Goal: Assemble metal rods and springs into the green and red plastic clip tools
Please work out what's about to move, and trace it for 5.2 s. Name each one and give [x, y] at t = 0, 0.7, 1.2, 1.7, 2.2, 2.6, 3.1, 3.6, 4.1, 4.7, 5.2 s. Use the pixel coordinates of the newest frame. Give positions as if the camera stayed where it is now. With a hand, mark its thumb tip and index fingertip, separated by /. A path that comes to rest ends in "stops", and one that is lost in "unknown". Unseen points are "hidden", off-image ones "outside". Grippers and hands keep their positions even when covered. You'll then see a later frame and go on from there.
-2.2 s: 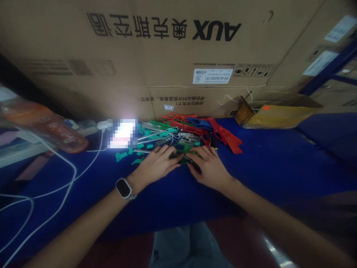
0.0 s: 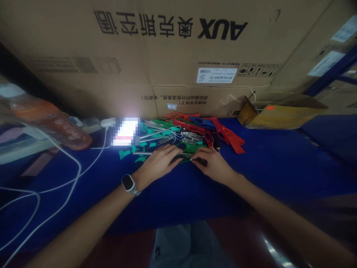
left hand: [182, 159]/[183, 155] [181, 158]/[182, 160] [181, 157]/[182, 159] [181, 157]/[183, 158] [178, 156]/[181, 158] [180, 157]/[182, 157] [181, 156]/[181, 159] [181, 164]/[184, 161] [182, 163]/[186, 162] stops
right hand: [193, 160]/[191, 161] [191, 160]/[189, 160] [190, 157]/[190, 159] [193, 159]/[190, 160] [192, 160]/[187, 158] [191, 164]/[186, 157] [191, 164]/[185, 158] [192, 161]/[185, 152] [189, 165]/[187, 152] [195, 160]/[186, 155] [189, 164]/[183, 151]

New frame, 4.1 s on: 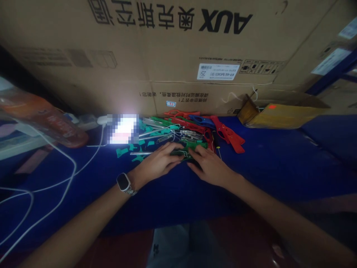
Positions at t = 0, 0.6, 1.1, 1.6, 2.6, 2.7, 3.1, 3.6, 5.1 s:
left hand: [181, 162]/[186, 161] [180, 162]/[186, 161] [182, 163]/[188, 160] [181, 163]/[187, 161] [177, 153]/[179, 154] [177, 154]/[180, 156] [177, 155]/[180, 157] [179, 154]/[186, 155] [175, 151]/[179, 151]
right hand: [188, 164]/[186, 151] [194, 159]/[185, 153] [188, 163]/[183, 149] [186, 168]/[182, 150] [184, 168]/[182, 150] [184, 167]/[183, 151] [185, 167]/[185, 154] [190, 161]/[186, 155] [180, 167]/[181, 153]

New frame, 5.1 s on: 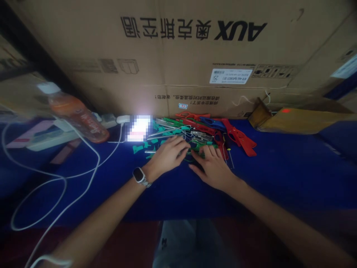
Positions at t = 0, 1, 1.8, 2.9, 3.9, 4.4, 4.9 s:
green plastic tool body with metal rod: [192, 151] [181, 154] [188, 151] [185, 151] [184, 153] [185, 146] [185, 146]
small teal plastic lever: [150, 157] [153, 157] [182, 145] [173, 143] [172, 141] [175, 138] [177, 140]
left hand: [186, 150]/[190, 150] [158, 163]/[152, 160] [183, 151]/[179, 146] [176, 148]/[174, 143] [175, 146]/[171, 142] [177, 139]/[174, 136] [178, 136]/[176, 136]
right hand: [191, 166]/[191, 152] [179, 163]/[182, 149] [189, 156]/[182, 145] [182, 160]/[185, 146] [181, 160]/[193, 159] [178, 150]/[188, 153] [178, 150]/[189, 154]

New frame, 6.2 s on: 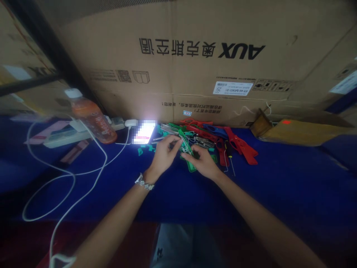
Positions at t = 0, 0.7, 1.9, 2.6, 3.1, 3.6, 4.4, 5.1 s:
left hand: [183, 141]/[183, 144] [174, 135]/[173, 138] [182, 140]/[179, 141] [184, 140]/[183, 141] [183, 140]/[184, 141] [187, 143]/[185, 142] [186, 142]/[186, 144] [187, 145]/[184, 147]
right hand: [182, 154]/[192, 158] [182, 153]/[191, 158] [182, 153]/[193, 158] [181, 152]/[193, 158] [183, 153]/[192, 158] [183, 153]/[191, 158] [184, 152]/[188, 155] [184, 153]/[185, 155]

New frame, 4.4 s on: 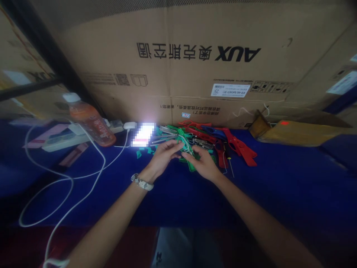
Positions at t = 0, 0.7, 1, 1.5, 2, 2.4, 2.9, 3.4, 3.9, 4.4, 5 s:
right hand: [182, 154]/[186, 157] [182, 155]/[183, 158] [182, 156]/[184, 159] [181, 157]/[184, 160] [182, 158]/[185, 161] [183, 156]/[183, 159] [183, 154]/[187, 162] [181, 157]/[187, 163] [182, 156]/[188, 162] [181, 157]/[181, 158] [179, 157]/[176, 155]

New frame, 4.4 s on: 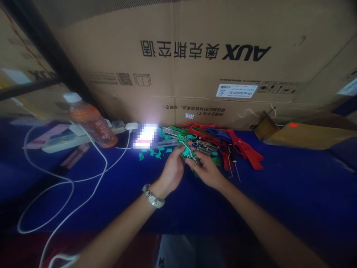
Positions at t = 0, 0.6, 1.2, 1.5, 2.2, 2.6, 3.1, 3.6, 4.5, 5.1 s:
green plastic tool body with metal rod: [190, 155] [190, 156] [190, 154] [188, 154] [186, 156] [182, 159] [182, 159] [192, 153] [195, 156] [195, 158]
small teal plastic lever: [187, 152] [186, 152] [189, 151] hidden hidden hidden hidden [192, 153] [194, 153] [193, 156]
left hand: [187, 146]/[190, 144] [185, 148]/[188, 145] [191, 148]/[194, 146] [187, 145]/[190, 147] [186, 143]/[188, 146] [180, 143]/[182, 148] [181, 142]/[182, 147] [192, 151]/[187, 157] [191, 157]/[190, 161] [188, 158]/[193, 159]
right hand: [186, 160]/[186, 161] [184, 160]/[181, 158] [186, 158]/[191, 167] [184, 161]/[181, 160] [182, 163]/[189, 170] [180, 166]/[186, 167] [187, 158]/[195, 160] [192, 152]/[195, 149] [199, 152]/[197, 149] [197, 155]/[197, 154]

